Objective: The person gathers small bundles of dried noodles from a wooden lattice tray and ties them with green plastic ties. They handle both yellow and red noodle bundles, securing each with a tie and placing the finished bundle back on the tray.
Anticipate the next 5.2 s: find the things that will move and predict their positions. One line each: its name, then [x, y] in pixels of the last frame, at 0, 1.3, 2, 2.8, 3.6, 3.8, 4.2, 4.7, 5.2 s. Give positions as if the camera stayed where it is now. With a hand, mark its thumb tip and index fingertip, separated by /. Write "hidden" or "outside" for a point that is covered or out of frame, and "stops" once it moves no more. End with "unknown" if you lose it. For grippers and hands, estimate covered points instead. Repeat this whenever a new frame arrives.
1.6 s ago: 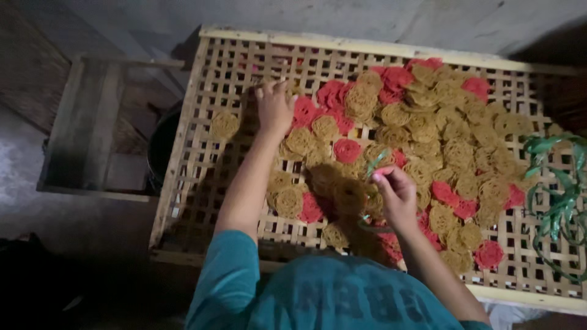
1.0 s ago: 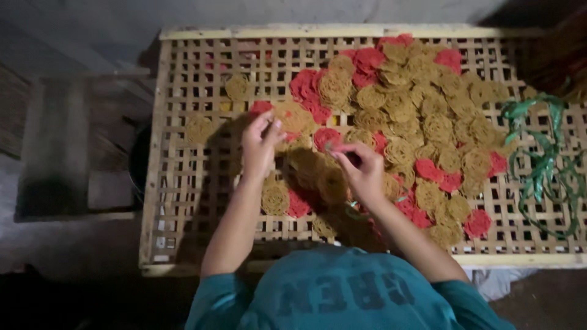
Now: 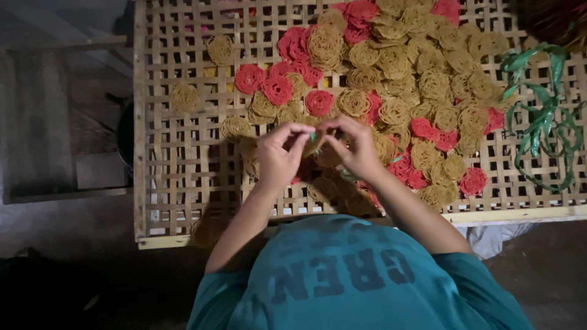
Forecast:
green plastic tie strung with noodle bundles: [330, 156] [322, 149] [321, 149] [319, 149] [320, 150] [317, 144] [314, 141] [315, 146] [329, 149]
yellow noodle bundle: [221, 50] [294, 102] [305, 111] [308, 111] [303, 113] [286, 119] [276, 118] [274, 121] hidden
left hand: [308, 132]/[311, 130] [275, 111]/[284, 108] [295, 130]/[299, 117] [298, 132]/[302, 111] [306, 134]/[303, 116] [286, 124]/[284, 111] [275, 124]/[273, 112] [270, 131]/[263, 118] [285, 122]/[292, 106]
right hand: [324, 139]/[321, 128] [318, 122]/[318, 116] [317, 127]/[316, 118] [316, 127]/[317, 119] [309, 138]/[312, 122] [323, 121]/[326, 119] [326, 125]/[327, 124] [318, 133]/[318, 131] [358, 121]/[357, 119]

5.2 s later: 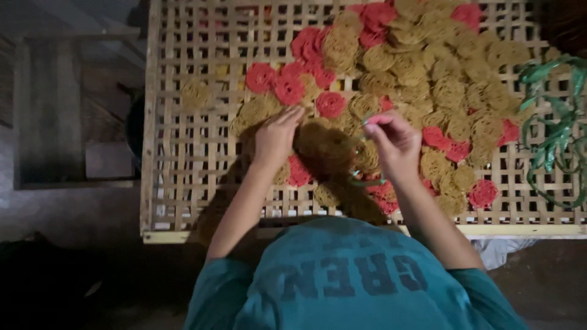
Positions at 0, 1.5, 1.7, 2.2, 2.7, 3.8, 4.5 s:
green plastic tie strung with noodle bundles: [338, 153] [335, 160] [335, 160] [334, 162] [327, 149] [323, 151] [336, 165]
yellow noodle bundle: [296, 117] [316, 144] [324, 143] hidden hidden hidden hidden
left hand: [293, 121]/[301, 105] [311, 143]/[315, 134] [309, 139]/[311, 134] [321, 155]/[318, 129] [284, 137]/[299, 133] [294, 139]/[305, 133] [337, 78]/[335, 63]
right hand: [369, 126]/[369, 123] [329, 145]/[321, 126] [333, 146]/[326, 135] [320, 147]/[311, 138] [351, 159]/[348, 146] [346, 148]/[335, 134] [370, 130]/[363, 131]

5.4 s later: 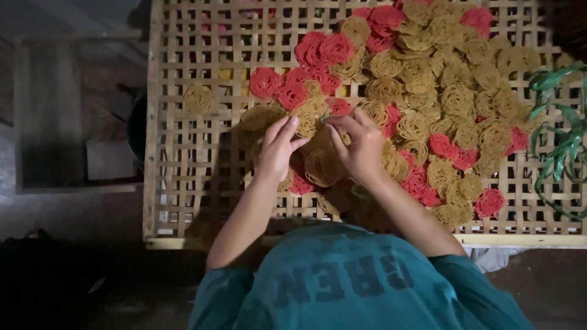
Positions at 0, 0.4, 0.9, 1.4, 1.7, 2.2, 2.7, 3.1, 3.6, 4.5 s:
yellow noodle bundle: [309, 116] [272, 105] [245, 100] stops
yellow noodle bundle: hidden [299, 120] [301, 116] [306, 126] [312, 130] [321, 140] [326, 146] hidden hidden hidden
yellow noodle bundle: hidden hidden hidden hidden hidden hidden hidden [281, 157] [287, 147] [308, 138]
left hand: [291, 121]/[294, 114] [259, 104]/[259, 94] [295, 132]/[308, 116] [296, 125]/[296, 126] [309, 133]/[306, 125] [313, 140]/[319, 130] [310, 139]/[313, 133] [291, 165]/[287, 135] [279, 143]/[285, 127] [300, 144]/[305, 122]
right hand: [330, 127]/[329, 120] [348, 122]/[345, 119] [362, 134]/[359, 131] [331, 136]/[332, 130] [328, 137]/[327, 131] [329, 139]/[335, 112] [339, 146]/[331, 133] [342, 131]/[339, 131] [321, 156]/[320, 150] [320, 157]/[316, 144]

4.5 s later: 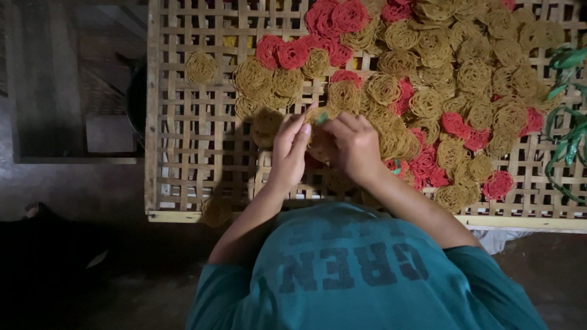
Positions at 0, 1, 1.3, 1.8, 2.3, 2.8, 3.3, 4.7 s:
green plastic tie strung with noodle bundles: [326, 147] [325, 142] [324, 144] [325, 145] [325, 146] [331, 150] [337, 156] [335, 147]
yellow noodle bundle: [318, 120] [288, 115] [304, 122] [315, 124] [318, 122] [326, 141] hidden hidden
left hand: [309, 126]/[315, 103] [272, 115]/[278, 107] [295, 124]/[302, 113] [307, 129]/[310, 115] [311, 127]/[315, 114] [319, 142]/[329, 130] [338, 181]/[336, 151] [339, 110]/[332, 80]
right hand: [330, 140]/[326, 126] [327, 126]/[327, 123] [324, 123]/[323, 118] [327, 122]/[331, 115] [329, 120]/[327, 117] [336, 134]/[338, 129] [351, 155]/[353, 152] [385, 129]/[386, 126]

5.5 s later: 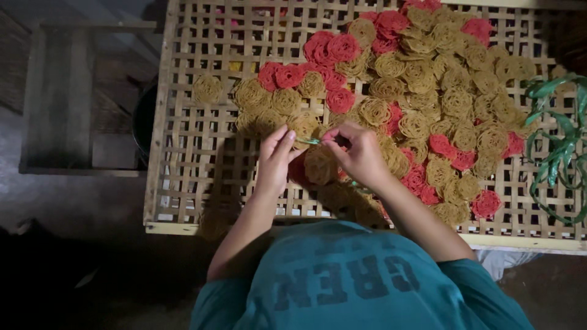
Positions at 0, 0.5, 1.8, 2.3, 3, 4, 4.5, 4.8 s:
green plastic tie strung with noodle bundles: [322, 165] [324, 163] [327, 163] [323, 170] [331, 153] [331, 150] [330, 149] [326, 153]
yellow noodle bundle: [304, 128] [304, 132] [314, 136] hidden hidden hidden hidden hidden
left hand: [291, 134]/[293, 123] [296, 140]/[300, 129] [298, 141]/[304, 129] [300, 155]/[306, 138] [308, 158]/[313, 147] [299, 153]/[307, 144] [301, 154]/[308, 145] [306, 162]/[310, 155]
right hand: [325, 140]/[328, 137] [330, 140]/[329, 133] [323, 143]/[325, 138] [312, 161]/[311, 153] [356, 177]/[349, 155] [360, 177]/[353, 153] [357, 178]/[337, 155] [343, 176]/[327, 156]

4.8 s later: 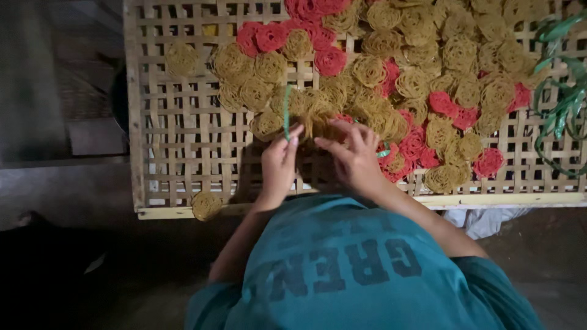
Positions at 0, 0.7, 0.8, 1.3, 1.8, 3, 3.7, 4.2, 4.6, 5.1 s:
green plastic tie strung with noodle bundles: [316, 130] [314, 140] [314, 137] [321, 140] [315, 141] [312, 139] [311, 137] [304, 136] [308, 136] [319, 137]
yellow noodle bundle: hidden hidden hidden [256, 92] [292, 116] [302, 113] [307, 130] hidden hidden hidden
left hand: [296, 142]/[301, 133] [304, 145]/[308, 132] [304, 148]/[313, 126] [263, 100]/[261, 86] [275, 127]/[280, 113] [295, 130]/[306, 116] [296, 136]/[300, 117] [274, 116]/[276, 116] [297, 102]/[297, 101] [274, 56]/[276, 52]
right hand: [335, 154]/[316, 135] [335, 113]/[325, 116] [343, 113]/[331, 114] [348, 125]/[344, 119] [318, 127]/[317, 120] [317, 126]/[310, 115] [320, 129]/[315, 115] [319, 130]/[315, 123] [317, 112]/[316, 112] [330, 105]/[329, 102]

